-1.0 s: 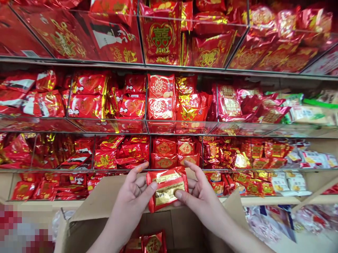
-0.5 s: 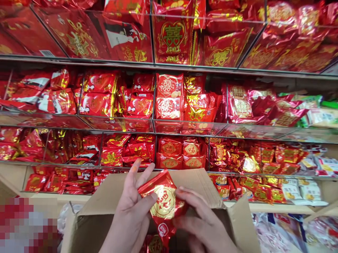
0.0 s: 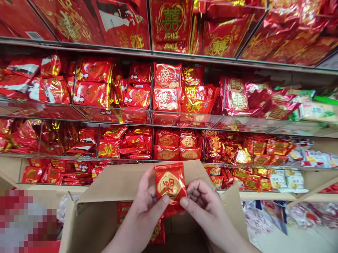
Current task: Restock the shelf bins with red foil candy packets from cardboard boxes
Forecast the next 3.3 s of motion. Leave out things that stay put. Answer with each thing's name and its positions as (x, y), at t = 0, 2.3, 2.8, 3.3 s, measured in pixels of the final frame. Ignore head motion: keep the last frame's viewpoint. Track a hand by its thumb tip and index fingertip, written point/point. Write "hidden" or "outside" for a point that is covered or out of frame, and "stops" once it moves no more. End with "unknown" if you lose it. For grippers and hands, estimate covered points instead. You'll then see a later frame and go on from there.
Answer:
red foil candy packet: (170, 186) hidden hidden (130, 239)
red foil candy packet: (157, 232) (150, 231) (151, 227) (164, 221)
right hand: (184, 198)/(187, 194) outside/(152, 225) (165, 231)/(157, 217) (172, 222)/(168, 214)

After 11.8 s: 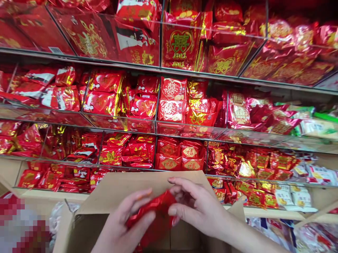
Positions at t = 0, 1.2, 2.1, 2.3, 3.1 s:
red foil candy packet: hidden (191, 157) (218, 158) (214, 153) (192, 147)
left hand: (153, 211)/(150, 194) (160, 169)/(168, 155) (159, 168)/(167, 154) (161, 167)/(169, 153) (178, 168)/(184, 152)
right hand: (172, 208)/(168, 185) (199, 156)/(199, 158) (228, 160)/(232, 152) (222, 153)/(220, 141) (193, 148)/(190, 144)

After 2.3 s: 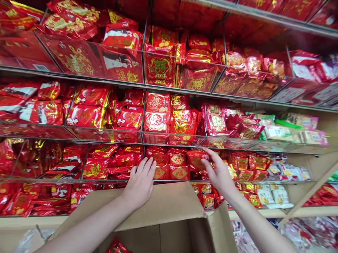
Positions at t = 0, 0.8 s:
red foil candy packet: (198, 160) (179, 155)
left hand: (149, 178)/(157, 163) (166, 177)/(172, 161)
right hand: (204, 160)/(202, 149) (180, 156)/(177, 152)

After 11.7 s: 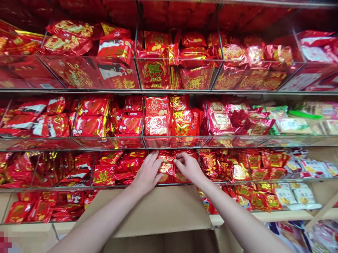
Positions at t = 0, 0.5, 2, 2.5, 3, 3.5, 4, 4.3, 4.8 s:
red foil candy packet: (165, 166) (165, 171) (165, 175) (165, 175) hidden hidden hidden hidden hidden
red foil candy packet: hidden hidden (184, 159) (184, 159) (183, 159) (182, 161) (171, 168) (170, 167) (159, 156)
left hand: (161, 172)/(164, 161) (162, 173)/(165, 163) (155, 176)/(161, 164) (157, 182)/(165, 167) (175, 172)/(171, 156) (174, 171)/(171, 157) (173, 174)/(172, 157) (173, 173)/(173, 160) (171, 173)/(169, 159)
right hand: (176, 160)/(176, 158) (174, 167)/(171, 166) (181, 178)/(176, 169) (184, 172)/(182, 163) (190, 166)/(185, 160) (197, 167)/(191, 165) (176, 180)/(179, 167) (176, 178)/(175, 167) (165, 158)/(164, 151)

